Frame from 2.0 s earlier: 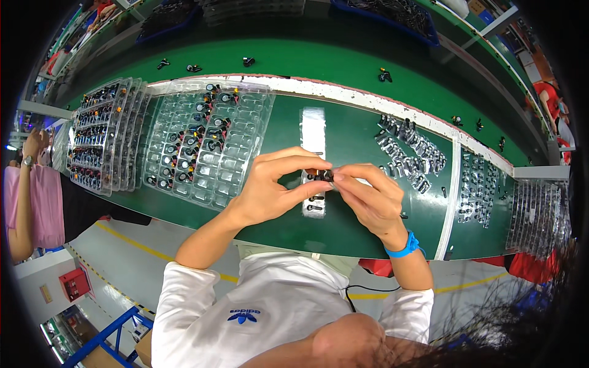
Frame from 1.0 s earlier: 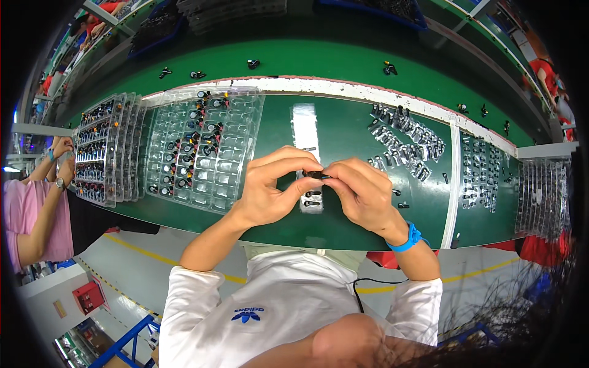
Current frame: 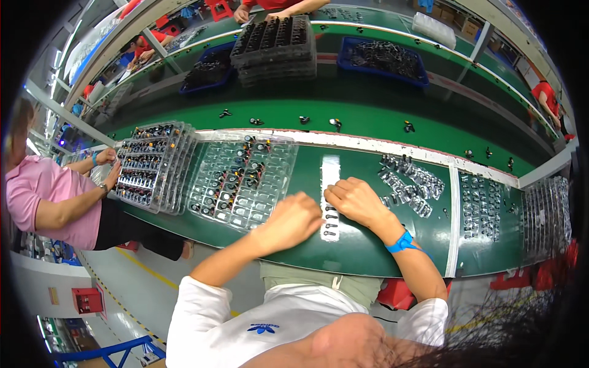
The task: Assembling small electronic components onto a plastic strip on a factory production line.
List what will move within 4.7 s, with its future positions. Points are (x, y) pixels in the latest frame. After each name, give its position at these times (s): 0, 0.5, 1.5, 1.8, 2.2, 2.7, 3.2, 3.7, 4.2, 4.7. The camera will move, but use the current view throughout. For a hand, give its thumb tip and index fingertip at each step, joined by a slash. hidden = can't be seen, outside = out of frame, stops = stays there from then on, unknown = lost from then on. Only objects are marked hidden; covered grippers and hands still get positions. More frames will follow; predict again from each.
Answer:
black earbud with wired parts: hidden hidden (336, 187) (334, 190) (330, 192) (329, 193) (328, 193) (333, 192) (323, 163) (316, 112)
small black earbud cover: (334, 184) (338, 179) (347, 186) (341, 197) hidden hidden hidden hidden hidden hidden
left hand: (321, 219)/(317, 214) (296, 188)/(300, 181) (331, 197)/(335, 185) (332, 203)/(334, 190) (334, 210)/(335, 193) (336, 210)/(337, 194) (336, 210)/(338, 193) (331, 205)/(332, 194) (316, 170)/(317, 161) (312, 156)/(313, 144)
right hand: (335, 201)/(334, 197) (345, 186)/(339, 179) (354, 194)/(352, 184) (348, 201)/(346, 192) (344, 206)/(342, 196) (346, 207)/(343, 195) (347, 208)/(344, 196) (341, 207)/(342, 200) (342, 193)/(341, 185) (338, 211)/(334, 205)

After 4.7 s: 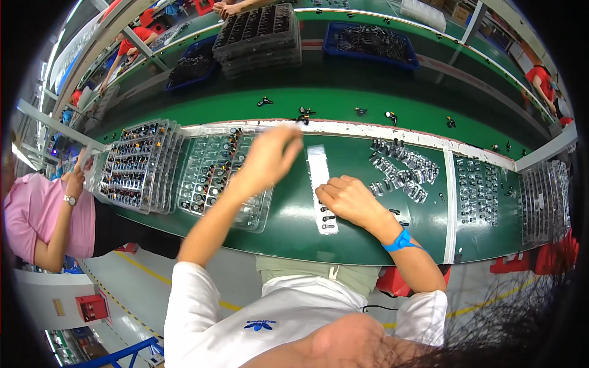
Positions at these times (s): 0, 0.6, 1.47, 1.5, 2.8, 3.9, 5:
black earbud with wired parts: hidden hidden (243, 133) (243, 133) (314, 176) (322, 179) (299, 93)
small black earbud cover: hidden hidden (338, 171) (335, 173) (322, 185) hidden hidden
small black earbud cover: (327, 201) (327, 201) (327, 201) (327, 201) (327, 201) (327, 201) (326, 182)
left hand: (298, 145)/(298, 133) (304, 165)/(308, 154) (242, 131)/(244, 125) (240, 139)/(242, 131) (312, 191)/(317, 176) (318, 191)/(322, 183) (318, 219)/(316, 190)
right hand: (329, 200)/(325, 194) (330, 193)/(324, 185) (336, 178)/(333, 169) (337, 179)/(333, 170) (332, 192)/(328, 184) (327, 194)/(327, 187) (329, 207)/(325, 203)

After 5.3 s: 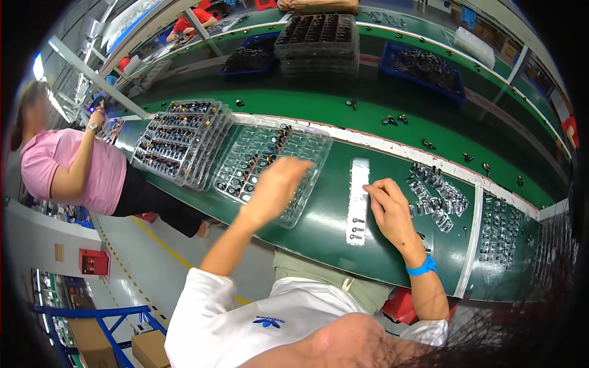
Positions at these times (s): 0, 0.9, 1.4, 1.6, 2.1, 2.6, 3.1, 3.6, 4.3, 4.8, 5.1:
black earbud with wired parts: hidden (359, 177) (363, 186) (362, 188) (362, 194) (349, 106) (370, 111) stops
small black earbud cover: (358, 221) (358, 221) (358, 221) (358, 221) (358, 221) (358, 221) hidden hidden (379, 174) (375, 175) (383, 175)
left hand: (301, 177)/(310, 168) (350, 181)/(356, 172) (357, 199)/(361, 186) (357, 202)/(361, 188) (356, 203)/(358, 193) (346, 112)/(343, 102) (337, 234)/(346, 194) (332, 219)/(339, 184) (339, 216)/(346, 201) (287, 170)/(292, 160) (342, 173)/(344, 164)
right hand: (373, 196)/(368, 188) (376, 195)/(376, 185) (371, 200)/(370, 191) (369, 202)/(369, 193) (364, 206)/(366, 199) (362, 219)/(362, 215) (348, 220)/(353, 217) (343, 210)/(345, 204) (383, 175)/(380, 168) (379, 178)/(378, 169) (392, 181)/(389, 175)

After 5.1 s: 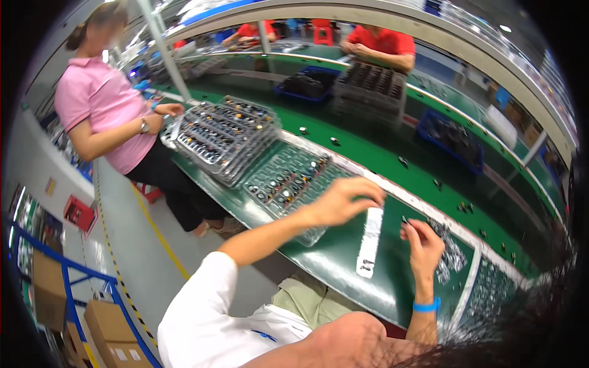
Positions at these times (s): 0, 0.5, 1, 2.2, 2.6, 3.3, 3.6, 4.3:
black earbud with wired parts: (380, 201) (380, 240) (370, 249) (368, 246) (368, 216) (398, 164) stops
small black earbud cover: (405, 220) (392, 229) (389, 231) hidden hidden hidden hidden hidden
small black earbud cover: (367, 262) (367, 262) (367, 262) (367, 262) (367, 262) hidden hidden (388, 234)
left hand: (373, 208)/(377, 202) (384, 245)/(391, 230) (376, 245)/(384, 229) (373, 237)/(382, 230) (376, 218)/(381, 209) (354, 272)/(368, 244) (358, 274)/(373, 245) (332, 160)/(337, 152)
right hand: (409, 228)/(408, 223) (395, 241)/(396, 233) (387, 246)/(390, 237) (383, 241)/(387, 236) (383, 241)/(384, 237) (363, 271)/(367, 265) (366, 267)/(370, 264) (388, 238)/(387, 233)

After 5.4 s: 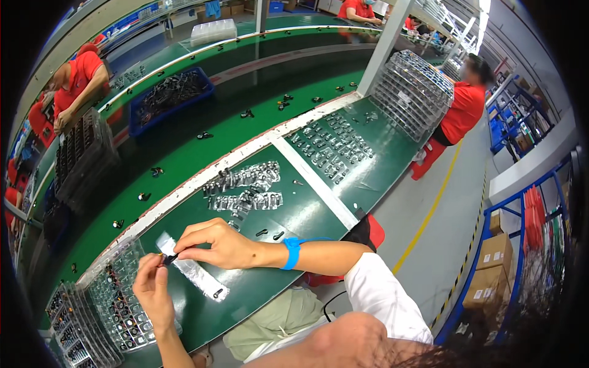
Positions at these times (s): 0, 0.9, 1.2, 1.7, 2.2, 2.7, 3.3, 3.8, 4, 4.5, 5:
black earbud with wired parts: (166, 260) (163, 271) (164, 271) (166, 268) (132, 239) (110, 207) stops
black earbud with wired parts: hidden hidden hidden hidden hidden hidden hidden hidden hidden (134, 252) (179, 263)
small black earbud cover: (173, 257) (196, 257) hidden hidden hidden hidden hidden hidden hidden hidden hidden
small black earbud cover: (218, 293) (218, 293) (218, 293) (218, 293) (218, 293) hidden hidden (190, 264) (191, 259) (185, 250) (188, 259)
left hand: (163, 268)/(160, 257) (191, 270)/(183, 254) (194, 270)/(186, 256) (193, 268)/(187, 260) (144, 236)/(138, 231) (212, 289)/(196, 267) (218, 293)/(199, 265) (115, 259)/(113, 248) (116, 263)/(116, 253) (136, 256)/(132, 243) (191, 267)/(185, 253)
right hand: (185, 257)/(179, 251) (200, 260)/(190, 255) (199, 261)/(191, 256) (197, 264)/(192, 258) (204, 260)/(200, 253) (225, 285)/(220, 281) (215, 284)/(214, 280) (201, 260)/(191, 259) (202, 254)/(193, 253) (197, 248)/(189, 242) (200, 257)/(190, 253)

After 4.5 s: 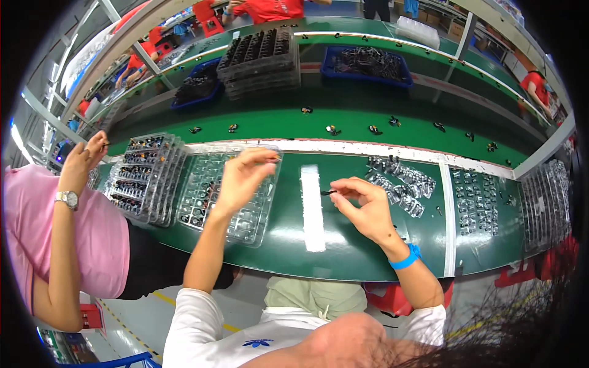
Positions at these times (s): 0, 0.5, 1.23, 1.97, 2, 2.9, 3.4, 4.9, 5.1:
black earbud with wired parts: (274, 161) (312, 188) (297, 185) (309, 186) (312, 188) (334, 126) stops
clear plastic strip of black covers: hidden (377, 187) (377, 187) (377, 187) (377, 187) (385, 188) (387, 189) (355, 173) (332, 190)
left hand: (270, 166)/(275, 154) (315, 209)/(320, 194) (317, 211)/(320, 197) (315, 205)/(318, 196) (315, 206)/(319, 196) (320, 219)/(324, 200) (372, 205)/(366, 191) (325, 141)/(326, 123) (309, 146)/(309, 130)
right hand: (334, 198)/(331, 189) (332, 206)/(328, 197) (330, 210)/(327, 200) (324, 207)/(328, 201) (325, 207)/(328, 201) (356, 197)/(356, 190) (404, 192)/(404, 182) (383, 197)/(380, 188) (354, 218)/(355, 203)

